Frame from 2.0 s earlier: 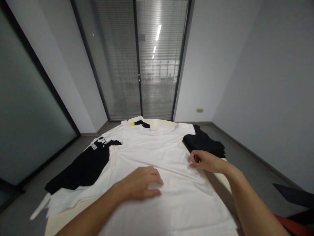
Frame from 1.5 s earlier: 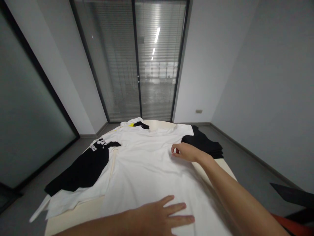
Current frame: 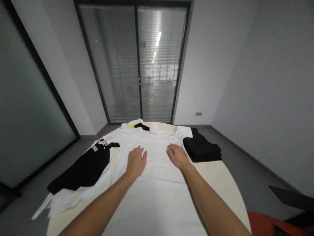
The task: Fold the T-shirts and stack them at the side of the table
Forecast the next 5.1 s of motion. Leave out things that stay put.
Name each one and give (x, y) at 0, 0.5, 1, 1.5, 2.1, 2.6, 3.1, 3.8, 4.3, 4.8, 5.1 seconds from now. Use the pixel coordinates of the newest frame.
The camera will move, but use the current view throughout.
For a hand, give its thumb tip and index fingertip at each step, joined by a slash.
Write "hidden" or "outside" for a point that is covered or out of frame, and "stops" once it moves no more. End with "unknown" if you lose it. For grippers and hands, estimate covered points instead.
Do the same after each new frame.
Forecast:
plain white T-shirt: (154, 174) (154, 173) (152, 169) (151, 163) (154, 168) stops
right hand: (168, 148)/(168, 147) (166, 152)/(168, 146) (157, 138)/(158, 136) (150, 133)/(152, 131) (185, 128)/(192, 129) (187, 131)/(190, 130) (181, 130)/(181, 123) (176, 133)/(169, 128) (166, 141)/(163, 134) (162, 143)/(164, 138) (162, 144)/(165, 138)

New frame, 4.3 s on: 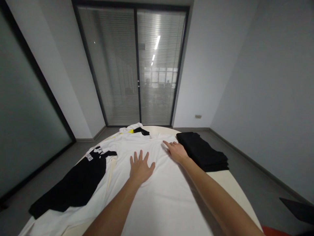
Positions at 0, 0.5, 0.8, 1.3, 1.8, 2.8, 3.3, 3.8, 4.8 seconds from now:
plain white T-shirt: (154, 180) (155, 180) (154, 183) (155, 184) (154, 183) (154, 182) (153, 182) (152, 183) (153, 187)
right hand: (168, 149)/(164, 141) (163, 152)/(166, 146) (164, 153)/(166, 145) (168, 152)/(170, 147) (181, 147)/(179, 147) (179, 147)/(176, 142) (176, 147)/(174, 142) (159, 153)/(157, 143) (168, 165)/(166, 162)

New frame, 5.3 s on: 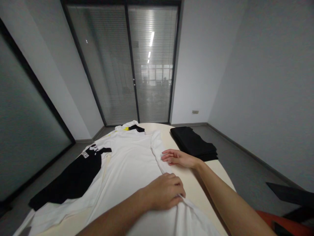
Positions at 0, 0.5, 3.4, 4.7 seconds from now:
plain white T-shirt: (143, 178) (142, 180) (137, 178) (134, 167)
left hand: (182, 201)/(184, 198) (188, 223)/(193, 218) unknown
right hand: (168, 161)/(163, 155) (168, 161)/(164, 156) (152, 153)/(148, 149) (152, 129)/(153, 131)

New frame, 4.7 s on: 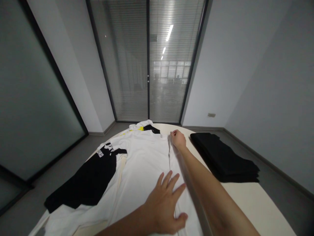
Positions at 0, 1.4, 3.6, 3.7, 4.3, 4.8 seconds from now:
plain white T-shirt: (153, 178) (157, 185) (159, 195) (159, 195) (161, 197) (161, 193)
left hand: (186, 222)/(187, 186) outside/(204, 211) outside outside outside outside/(208, 219)
right hand: (172, 134)/(172, 135) (180, 145)/(181, 142) (183, 169)/(180, 161) (183, 169)/(179, 160) (182, 159)/(178, 156) (174, 150)/(173, 147)

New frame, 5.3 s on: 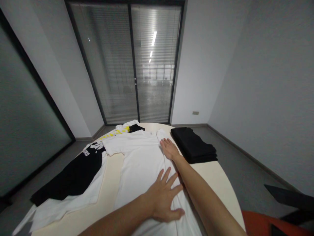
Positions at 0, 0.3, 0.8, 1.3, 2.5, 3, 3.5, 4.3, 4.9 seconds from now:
left hand: (185, 219)/(185, 186) (195, 216)/(186, 182) (132, 151)/(129, 143) (117, 150)/(112, 145) (117, 148)/(116, 139) (121, 147)/(120, 136) (130, 155)/(132, 145) (123, 156)/(128, 154) (124, 150)/(127, 150)
right hand: (161, 142)/(161, 141) (162, 142)/(163, 141) (161, 143)/(161, 141) (160, 145)/(161, 143) (136, 162)/(134, 155) (123, 178)/(122, 164) (139, 153)/(138, 146) (140, 141)/(138, 140) (130, 152)/(130, 146)

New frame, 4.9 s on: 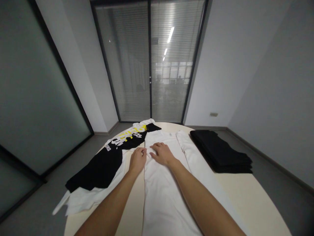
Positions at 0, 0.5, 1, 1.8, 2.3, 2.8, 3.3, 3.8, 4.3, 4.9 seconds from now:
plain white T-shirt: (173, 177) (173, 177) (173, 177) (173, 176) (176, 177) (183, 176) (184, 175) (185, 176) (184, 177) (178, 172)
left hand: (145, 151)/(147, 150) (144, 154)/(144, 146) (148, 154)/(147, 146) (152, 158)/(150, 152) (155, 169)/(155, 161) (173, 182)/(180, 178) (176, 186)/(180, 189) (179, 188)/(186, 181) (171, 186)/(183, 182) (165, 177)/(172, 179)
right hand: (151, 153)/(150, 147) (149, 158)/(150, 152) (153, 144)/(151, 145) (156, 139)/(155, 141) unknown

